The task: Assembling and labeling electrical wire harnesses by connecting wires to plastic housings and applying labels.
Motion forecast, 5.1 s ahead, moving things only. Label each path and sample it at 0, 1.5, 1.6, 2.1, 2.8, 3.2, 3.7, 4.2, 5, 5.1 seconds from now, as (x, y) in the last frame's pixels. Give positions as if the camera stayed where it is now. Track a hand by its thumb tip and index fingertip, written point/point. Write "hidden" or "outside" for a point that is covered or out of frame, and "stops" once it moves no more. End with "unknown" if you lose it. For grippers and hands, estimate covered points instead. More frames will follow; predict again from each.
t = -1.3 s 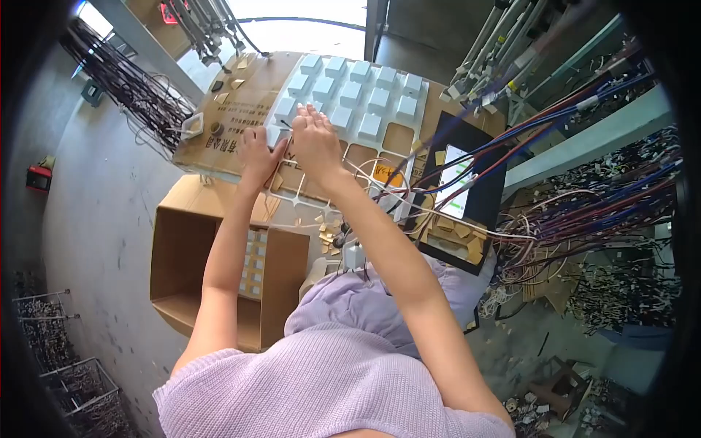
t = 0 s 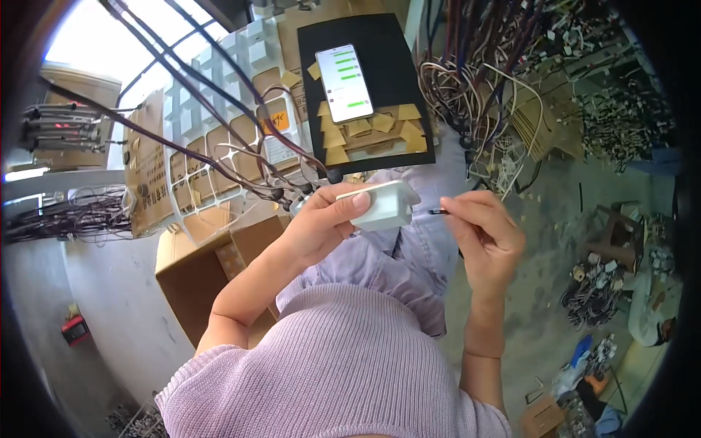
white plastic housing with yellow rim: (381, 206) (430, 220) (462, 194) hidden hidden hidden hidden hidden (453, 190) (452, 176)
multicolored wire harness with black connector: (482, 200) (428, 222) (425, 210) (441, 222) (444, 222) (438, 230) (434, 236) (433, 224) (430, 168) (429, 160)
left hand: (360, 195)/(391, 190) (383, 240)/(394, 233) (376, 225)/(385, 220) (411, 218)/(408, 203) (404, 218)/(414, 210) (377, 173)/(448, 217) (392, 193)/(444, 227) (390, 222)/(435, 224) (418, 160)/(420, 156) (410, 150)/(411, 144)
right hand: (449, 217)/(449, 202) (440, 247)/(441, 199) (469, 242)/(480, 192) (440, 223)/(449, 225) (441, 224)/(443, 222) (429, 232)/(433, 231) (426, 235)/(430, 232) (450, 225)/(458, 223) (414, 90)/(409, 84) (410, 90)/(407, 87)

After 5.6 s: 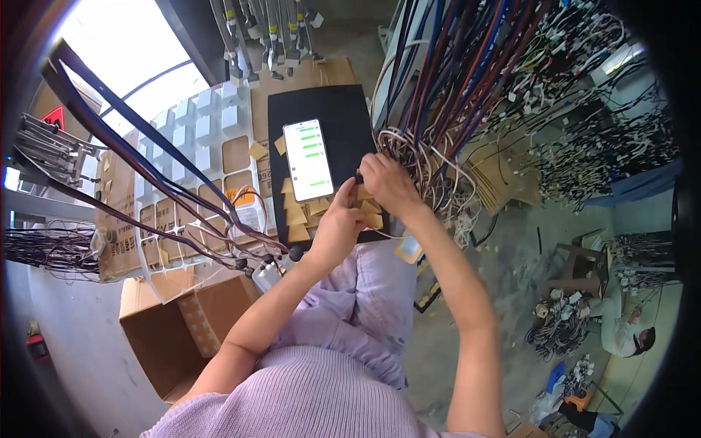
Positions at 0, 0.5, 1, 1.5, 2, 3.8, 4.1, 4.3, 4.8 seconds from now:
white plastic housing with yellow rim: (409, 247) (409, 248) (418, 258) (430, 272) (435, 270) (435, 287) (399, 296) (376, 292) (323, 302)
multicolored wire harness with black connector: (381, 233) (382, 230) (398, 246) (420, 269) (414, 282) (384, 251) (399, 255) (387, 272) (385, 237)
black adhesive foam patch: (359, 177) (372, 193) (403, 233) (443, 289) (425, 291) (381, 248) (336, 274) (309, 289) hidden
left hand: (365, 224)/(368, 217) (368, 225)/(370, 219) (377, 231)/(383, 223) (397, 271)/(398, 267) (407, 290)/(405, 285) (374, 250)/(378, 240) (350, 256)/(362, 234) (358, 270)/(368, 248) (322, 276)/(331, 279)
right hand: (369, 176)/(369, 172) (379, 191)/(381, 186) (401, 218)/(406, 214) (449, 287)/(458, 270) (431, 289)/(439, 280) (392, 262)/(402, 258) (353, 291)/(351, 278) (304, 298)/(310, 287) (347, 283)/(360, 279)

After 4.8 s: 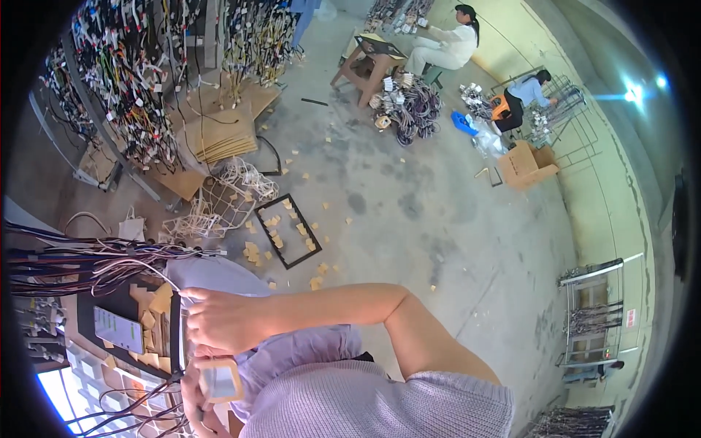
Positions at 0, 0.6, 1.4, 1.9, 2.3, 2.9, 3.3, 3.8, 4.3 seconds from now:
white plastic housing with yellow rim: (220, 379) (235, 391) (257, 358) (245, 320) (251, 309) (199, 284) (205, 282) (281, 346) (272, 344)
multicolored wire harness with black connector: (182, 307) (227, 316) (221, 267) (192, 283) (173, 288) (170, 329) (178, 324) (240, 315) (178, 343)
black adhesive foam patch: hidden hidden hidden hidden (203, 333) (143, 301) hidden hidden hidden
left hand: (194, 373)/(213, 360) (241, 387)/(238, 368) (241, 366)/(237, 343) (223, 349)/(208, 325) (223, 342)/(210, 322) (155, 307)/(148, 288) (161, 300)/(159, 283) (268, 368)/(256, 340) (185, 349)/(180, 329)
right hand: (207, 355)/(212, 339) (237, 376)/(236, 366) (218, 342)/(220, 339) (212, 340)/(198, 340) (214, 326)/(195, 328) (210, 330)/(208, 314) (214, 334)/(213, 315) (245, 219)/(211, 241) (256, 394)/(242, 392)

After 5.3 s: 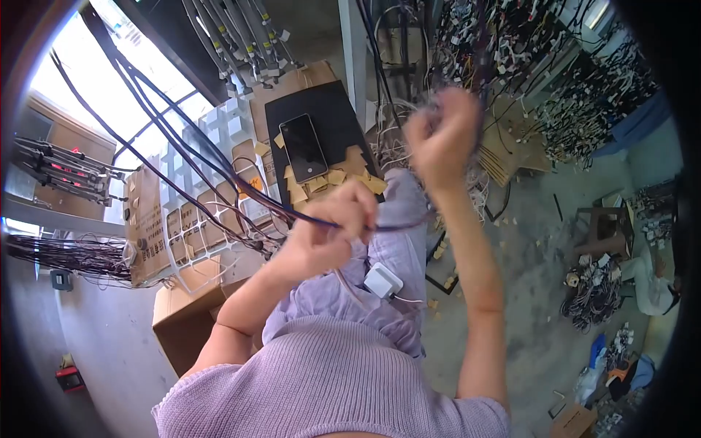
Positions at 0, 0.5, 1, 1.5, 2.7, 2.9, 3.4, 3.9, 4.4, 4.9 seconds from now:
white plastic housing with yellow rim: (382, 281) (287, 251) stops
multicolored wire harness with black connector: (378, 228) (216, 218) stops
white plastic housing with yellow rim: (217, 160) (217, 160) (217, 160) (217, 160) (221, 167) (220, 164) (151, 189) (317, 242) (147, 317) (358, 229)
multicolored wire harness with black connector: hidden hidden (496, 205) (451, 247) (382, 258) (393, 257) (411, 248) (374, 252) (387, 242) (430, 231)
left hand: (347, 249)/(335, 248) (100, 271)/(86, 241) (448, 214)/(450, 167) (303, 283)/(308, 278) (243, 161)/(221, 159) (237, 168)/(217, 159) (156, 194)/(141, 197) (331, 279)/(334, 272) (249, 299)/(229, 283) (341, 235)/(342, 207)
right hand: (427, 110)/(427, 97) (463, 132)/(450, 105) (498, 225)/(479, 211) (579, 230)/(586, 224) (348, 258)/(338, 264) (360, 252)/(351, 265) (366, 247)/(359, 251) (356, 265)/(359, 253) (348, 253)/(348, 245) (407, 236)/(409, 218)

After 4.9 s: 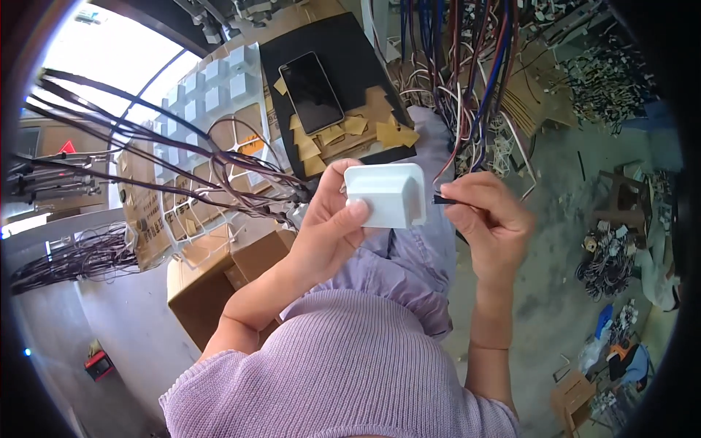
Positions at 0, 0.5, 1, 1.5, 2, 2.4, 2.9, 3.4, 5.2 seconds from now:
white plastic housing with yellow rim: (386, 196) (378, 182) (375, 174) (404, 202) (377, 234) (439, 182) hidden hidden (494, 186)
multicolored wire harness with black connector: (476, 204) (444, 196) (440, 208) (442, 205) (430, 230) (399, 187) (431, 197) (422, 199) (415, 219)
left hand: (364, 205)/(363, 166) (387, 203)/(373, 174) (386, 214)/(394, 185) (395, 218)/(401, 186) (382, 226)/(381, 206) (334, 192)/(333, 187) (398, 203)/(400, 184) (397, 207)/(404, 192) (379, 248)/(419, 219)
right hand: (447, 207)/(452, 185) (424, 202)/(419, 182) (416, 202)/(416, 191) (423, 205)/(424, 196) (402, 228)/(406, 217) (419, 216)/(430, 169) (432, 200)/(432, 196) (422, 202)/(427, 202) (439, 214)/(443, 209)

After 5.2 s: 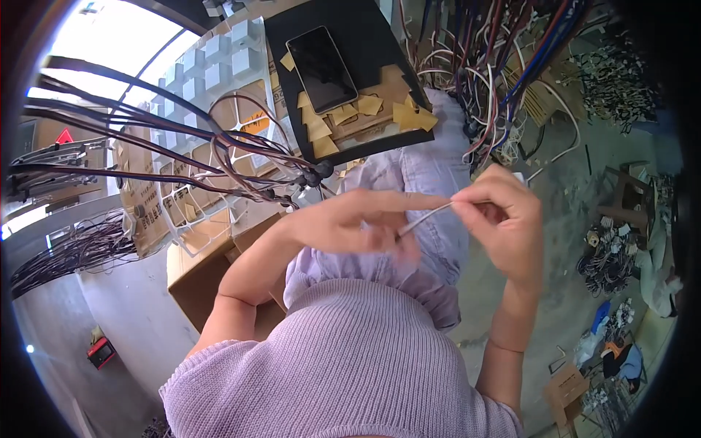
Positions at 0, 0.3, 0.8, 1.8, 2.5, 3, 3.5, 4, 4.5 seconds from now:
white plastic housing with yellow rim: (517, 180) (479, 178) (458, 177) (468, 187) hidden hidden hidden hidden (487, 189)
multicolored wire harness with black connector: (436, 210) (417, 183) (413, 162) (419, 156) (443, 191) (443, 182) (433, 183) (448, 187) (419, 178)
black adhesive foam patch: hidden hidden hidden (398, 68) (421, 199) (417, 182) (412, 178) (422, 180) (402, 174)
left hand: (399, 243)/(439, 211) (394, 189)/(393, 181) (382, 153)/(384, 147) (375, 134)/(376, 130) (399, 198)/(396, 199) (399, 184)/(398, 181) (392, 190)/(390, 161) (411, 200)/(416, 168) (388, 181)/(396, 166)
right hand: (460, 206)/(464, 201) (411, 183)/(416, 179) (372, 85)/(375, 83) (408, 66)/(403, 67) (438, 212)/(441, 208) (446, 204)/(457, 153) (415, 192)/(430, 179) (421, 193)/(438, 169) (410, 188)/(417, 169)

